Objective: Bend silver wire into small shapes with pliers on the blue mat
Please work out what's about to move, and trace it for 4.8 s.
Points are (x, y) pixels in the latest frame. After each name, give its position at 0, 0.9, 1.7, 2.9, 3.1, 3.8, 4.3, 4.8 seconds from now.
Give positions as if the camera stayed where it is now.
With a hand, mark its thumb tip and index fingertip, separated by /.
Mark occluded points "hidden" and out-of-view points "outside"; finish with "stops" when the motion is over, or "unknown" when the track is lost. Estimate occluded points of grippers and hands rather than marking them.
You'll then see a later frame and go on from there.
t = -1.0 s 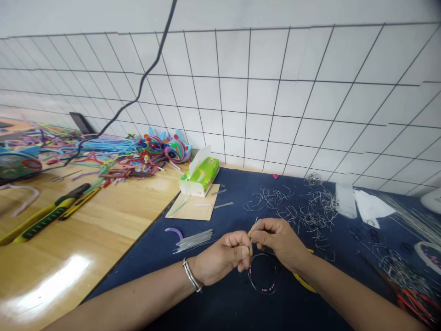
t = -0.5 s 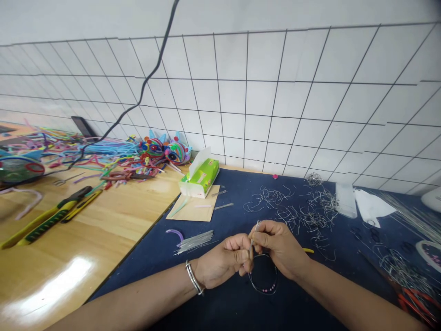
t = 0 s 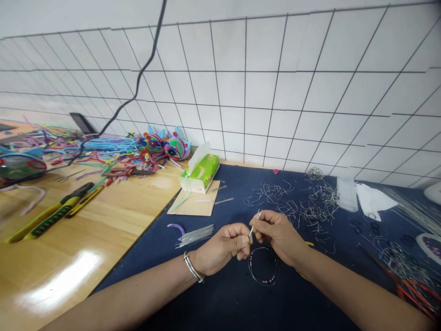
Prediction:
small bundle of silver wires: (252, 231) (248, 227) (251, 234) (258, 249) (257, 251) (254, 246) (255, 245) (253, 241)
left hand: (249, 239)/(250, 243) (244, 235)/(246, 242) (250, 236)/(249, 243) (253, 253)/(252, 261) (247, 251)/(247, 260) (239, 243)/(240, 248) (242, 240)/(245, 245) (241, 238)/(247, 240)
right hand: (255, 221)/(255, 226) (254, 220)/(252, 224) (252, 226)/(252, 235) (268, 245)/(267, 248) (266, 251)/(267, 253) (271, 252)/(261, 251) (272, 251)/(262, 250) (273, 246)/(263, 245)

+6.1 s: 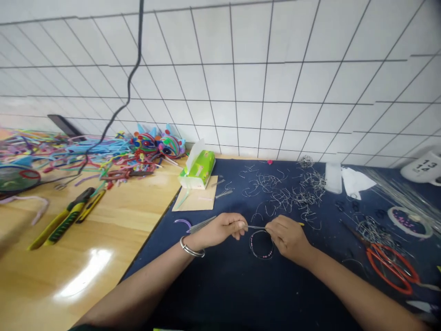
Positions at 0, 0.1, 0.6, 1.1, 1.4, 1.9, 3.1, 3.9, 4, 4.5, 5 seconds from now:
small bundle of silver wires: (256, 227) (257, 227) (254, 222) (255, 227) (256, 228) (255, 233) (257, 238) (253, 226) (253, 226) (255, 232) (253, 233)
left hand: (245, 223)/(247, 231) (244, 219)/(248, 230) (240, 212)/(245, 217) (242, 224)/(244, 226) (245, 230)/(244, 232) (251, 236)/(256, 234) (250, 238)/(254, 241) (241, 226)/(246, 229) (241, 226)/(245, 230) (247, 233)/(249, 236) (246, 235)/(250, 240)

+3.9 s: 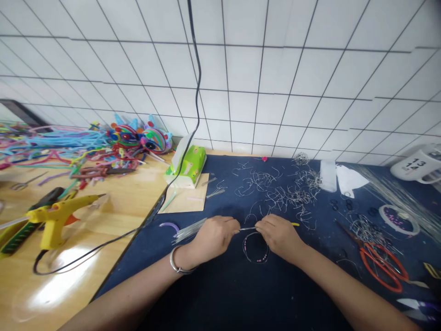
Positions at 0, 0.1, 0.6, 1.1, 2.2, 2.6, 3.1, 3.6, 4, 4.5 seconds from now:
small bundle of silver wires: (247, 229) (247, 229) (249, 236) (247, 237) (238, 218) (237, 217) (242, 223) (242, 227) (241, 227) (241, 237)
thin silver binding wire: hidden hidden hidden hidden hidden (255, 217) (247, 229) (245, 229) (245, 230) (243, 240)
left hand: (234, 229)/(239, 232) (234, 230)/(238, 234) (241, 238)/(243, 241) (239, 240)/(244, 245) (238, 224)/(240, 227) (237, 223)/(240, 224) (240, 229)/(244, 231) (242, 232)/(245, 237) (238, 232)/(239, 236) (234, 242)/(235, 245)
right hand: (262, 229)/(258, 231) (261, 229)/(258, 231) (263, 239)/(258, 241) (259, 238)/(254, 241) (266, 213)/(265, 215) (266, 216)/(263, 217) (257, 237)/(255, 241) (250, 224)/(250, 228) (252, 232)/(251, 236) (250, 246)/(248, 250)

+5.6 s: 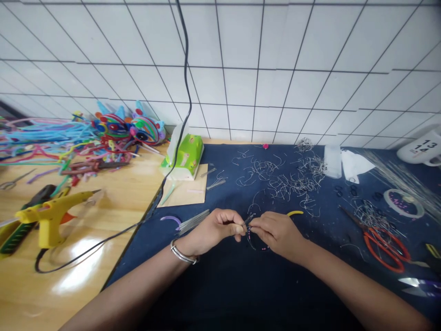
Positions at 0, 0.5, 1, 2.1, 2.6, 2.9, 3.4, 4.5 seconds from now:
small bundle of silver wires: (246, 222) (240, 211) (248, 226) (244, 222) (249, 225) (249, 229) (248, 235) (231, 213)
left hand: (245, 228)/(245, 231) (242, 220)/(242, 224) (250, 230)/(251, 233) (246, 225)/(247, 229) (250, 230)/(251, 233) (250, 233)/(254, 235) (250, 238)/(252, 241) (238, 216)/(237, 220)
right hand: (256, 230)/(250, 228) (259, 223)/(255, 224) (263, 220)/(262, 224) (267, 217)/(267, 223) (258, 229)/(259, 235) (258, 227)/(258, 234) (252, 230)/(251, 230) (236, 215)/(235, 218)

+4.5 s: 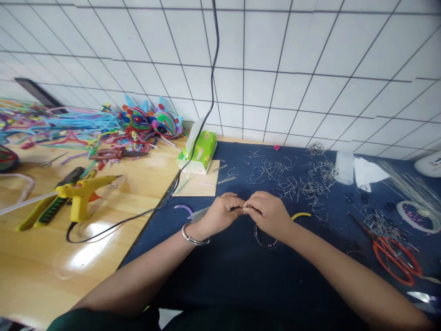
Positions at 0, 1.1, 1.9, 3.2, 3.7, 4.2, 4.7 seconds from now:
small bundle of silver wires: (242, 208) (237, 195) (241, 199) (249, 218) (255, 222) (256, 217) (266, 224)
left hand: (248, 211)/(246, 215) (242, 199)/(243, 200) (246, 204)/(244, 207) (254, 228)/(255, 229) (257, 215)/(261, 219) (259, 219)/(261, 224) (269, 230)/(266, 237)
right hand: (247, 209)/(246, 212) (246, 217)/(249, 213) (245, 221)/(251, 217) (253, 211)/(254, 212) (258, 210)/(258, 210) (259, 215)/(259, 214) (336, 246)/(325, 240)

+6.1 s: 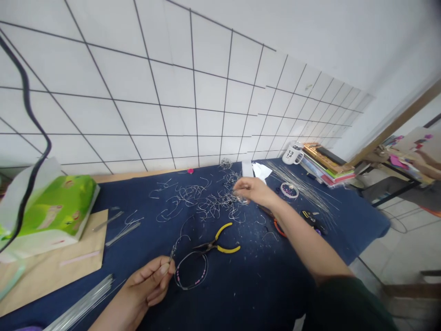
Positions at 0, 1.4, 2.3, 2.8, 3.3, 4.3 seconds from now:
right hand: (238, 192)/(234, 190) (285, 225)/(283, 227) (218, 206)/(214, 207) (272, 204)/(270, 204) (275, 199)/(275, 201) (253, 204)/(251, 203)

